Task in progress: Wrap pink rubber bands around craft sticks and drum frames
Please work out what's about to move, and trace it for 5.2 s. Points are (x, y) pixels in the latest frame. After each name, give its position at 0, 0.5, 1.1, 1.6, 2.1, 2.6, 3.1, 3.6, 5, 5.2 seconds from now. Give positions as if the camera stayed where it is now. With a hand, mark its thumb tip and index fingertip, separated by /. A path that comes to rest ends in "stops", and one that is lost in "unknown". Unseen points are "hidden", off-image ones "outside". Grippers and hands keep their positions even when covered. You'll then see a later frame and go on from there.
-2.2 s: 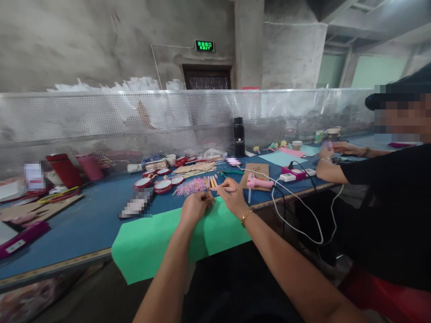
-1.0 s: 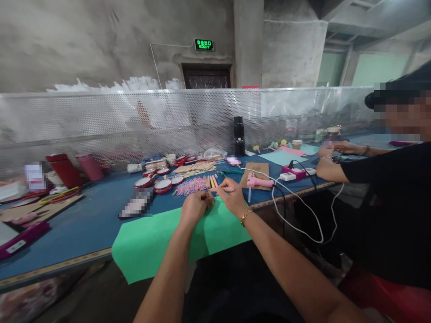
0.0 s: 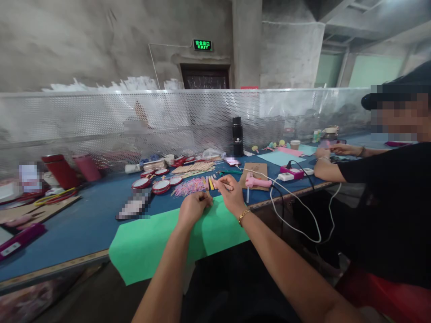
right hand: (217, 181)/(218, 185) (211, 193)/(212, 186) (220, 178)/(214, 184) (217, 185)/(218, 186) (215, 188)/(220, 194) stops

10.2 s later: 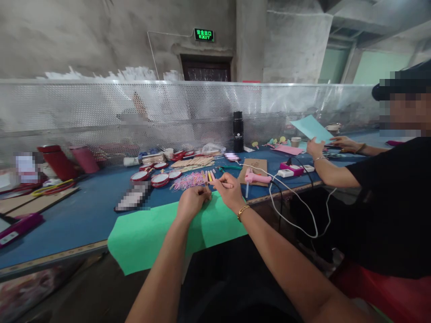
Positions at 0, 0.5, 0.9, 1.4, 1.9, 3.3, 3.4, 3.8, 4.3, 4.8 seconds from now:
thin pink stick: (225, 185) (225, 185) (224, 185) (224, 185) (226, 185) (224, 186) (225, 186) (224, 181) (216, 184) (215, 184)
left hand: (210, 192)/(210, 200) (211, 192)/(210, 199) (210, 192)/(210, 200) (210, 192)/(209, 200) (210, 192)/(210, 200) (210, 192)/(209, 200) (210, 192)/(210, 200) (203, 187)/(201, 192) (204, 187)/(201, 192) (211, 188)/(206, 194)
right hand: (215, 180)/(218, 186) (214, 180)/(218, 187) (215, 181)/(218, 187) (214, 182)/(218, 188) (215, 180)/(219, 187) (214, 183)/(218, 189) (215, 182)/(219, 188) (216, 177)/(216, 179) (204, 190)/(208, 182) (208, 190)/(208, 183)

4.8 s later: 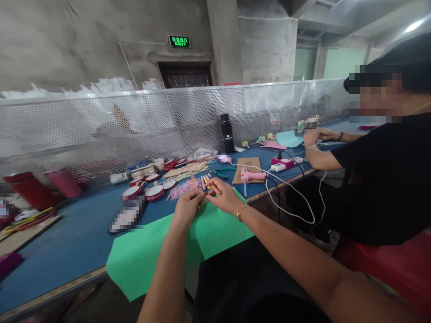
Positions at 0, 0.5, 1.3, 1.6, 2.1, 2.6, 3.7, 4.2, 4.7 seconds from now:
thin pink stick: (213, 188) (220, 182) (223, 186) stops
right hand: (207, 195)/(206, 188) (213, 180)/(211, 180) (213, 183)/(216, 187) (210, 186)/(216, 190) stops

